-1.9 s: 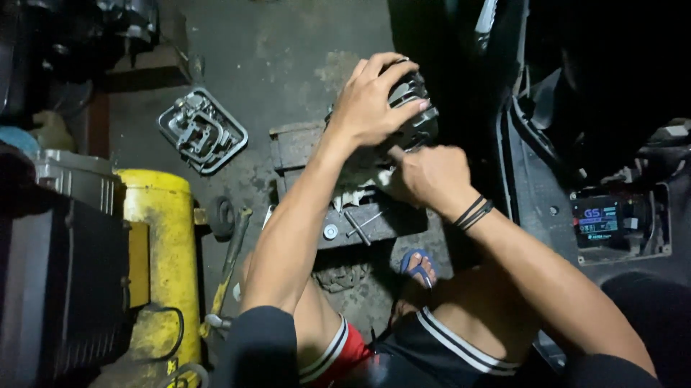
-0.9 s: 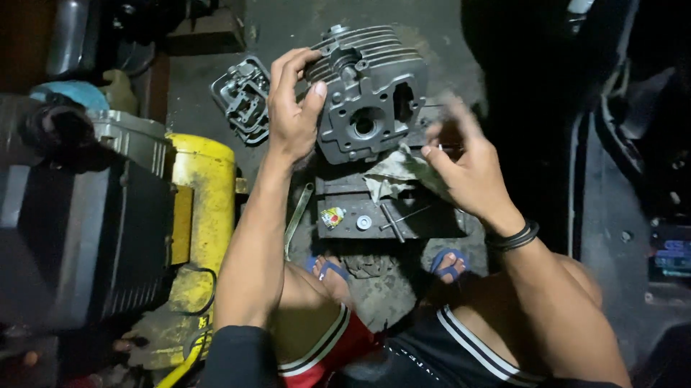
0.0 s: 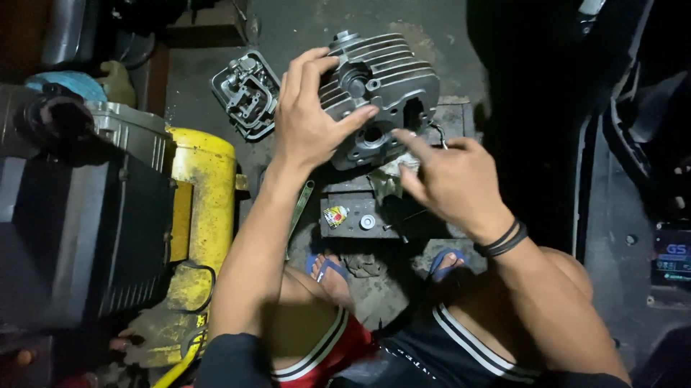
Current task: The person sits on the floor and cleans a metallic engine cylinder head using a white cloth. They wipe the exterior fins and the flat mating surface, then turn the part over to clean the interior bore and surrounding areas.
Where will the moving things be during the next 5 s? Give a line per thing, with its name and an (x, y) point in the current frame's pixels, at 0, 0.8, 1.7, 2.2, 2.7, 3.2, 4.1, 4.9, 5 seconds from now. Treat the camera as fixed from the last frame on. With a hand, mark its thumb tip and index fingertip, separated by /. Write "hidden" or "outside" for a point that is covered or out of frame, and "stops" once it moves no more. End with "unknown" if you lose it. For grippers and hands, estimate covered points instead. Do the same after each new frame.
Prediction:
right hand: (408, 163)/(401, 125) (381, 168)/(392, 142) (381, 166)/(392, 150) (380, 170)/(390, 145) (377, 175)/(386, 150) (375, 179)/(386, 148) (371, 182)/(363, 138) (369, 181)/(370, 144) (370, 183)/(365, 140)

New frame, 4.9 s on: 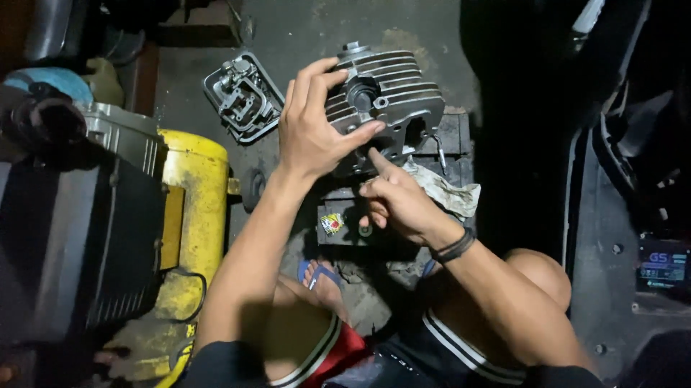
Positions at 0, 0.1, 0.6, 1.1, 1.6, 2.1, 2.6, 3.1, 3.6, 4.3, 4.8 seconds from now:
finned metal cylinder head: (380, 110) (379, 109) (378, 110) (381, 106) (379, 107) (377, 111) (377, 112) (379, 112) (381, 110) (389, 111) (400, 98)
left hand: (383, 123)/(343, 74) (381, 120)/(339, 74) (382, 122)/(340, 74) (383, 121)/(343, 71) (381, 121)/(342, 71) (379, 127)/(342, 77) (380, 127)/(342, 77) (382, 127)/(343, 76) (383, 125)/(347, 76) (394, 124)/(363, 76) (406, 114)/(384, 59)
right hand: (367, 190)/(368, 152) (368, 194)/(363, 148) (368, 196)/(368, 156) (368, 203)/(368, 155) (367, 198)/(376, 153) (371, 200)/(382, 154) (372, 191)/(384, 148) (380, 186)/(385, 150) (396, 174)/(387, 148) (404, 171)/(395, 150) (416, 161)/(416, 156)

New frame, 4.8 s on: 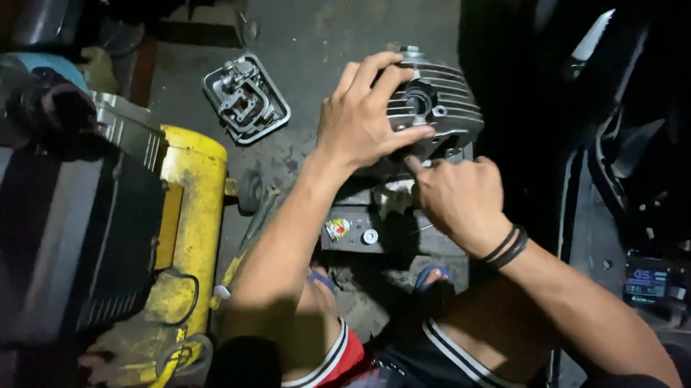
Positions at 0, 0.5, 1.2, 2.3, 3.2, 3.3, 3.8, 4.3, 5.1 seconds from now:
finned metal cylinder head: (421, 113) (426, 116) (423, 114) (416, 118) (410, 128) (411, 128) (411, 124) stops
left hand: (425, 129)/(409, 74) (434, 128)/(423, 77) (432, 127)/(418, 74) (427, 125)/(410, 67) (415, 147)/(381, 98) (415, 151)/(380, 102) (413, 144)/(378, 98) stops
right hand: (429, 175)/(429, 170) (428, 172)/(427, 171) (431, 172)/(429, 166) (428, 173)/(421, 163) (439, 171)/(417, 185) (440, 174)/(416, 185) (439, 177)/(409, 163) (436, 174)/(404, 162) (451, 174)/(404, 171)

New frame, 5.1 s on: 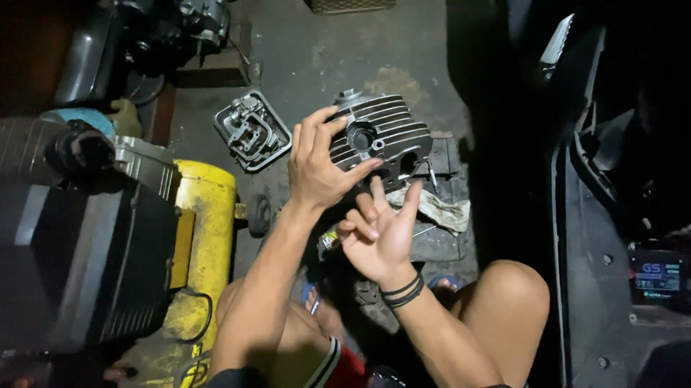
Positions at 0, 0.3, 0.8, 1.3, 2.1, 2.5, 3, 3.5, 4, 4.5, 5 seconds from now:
right hand: (423, 182)/(379, 184) (422, 180)/(376, 180) (414, 183)/(375, 182) (418, 180)/(376, 177) (407, 180)/(362, 177) (405, 180)/(366, 180) (395, 179)/(368, 178) (395, 179)/(369, 182) (403, 178)/(368, 178) (392, 182)/(370, 179) (370, 195)/(371, 186)

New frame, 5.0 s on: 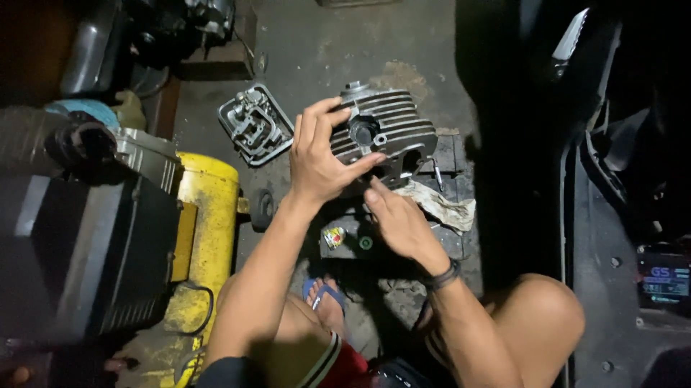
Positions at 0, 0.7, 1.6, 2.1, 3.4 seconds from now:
right hand: (373, 192)/(374, 182) (356, 196)/(376, 186) (347, 213)/(377, 186) (347, 204)/(379, 180) (408, 199)/(393, 173)

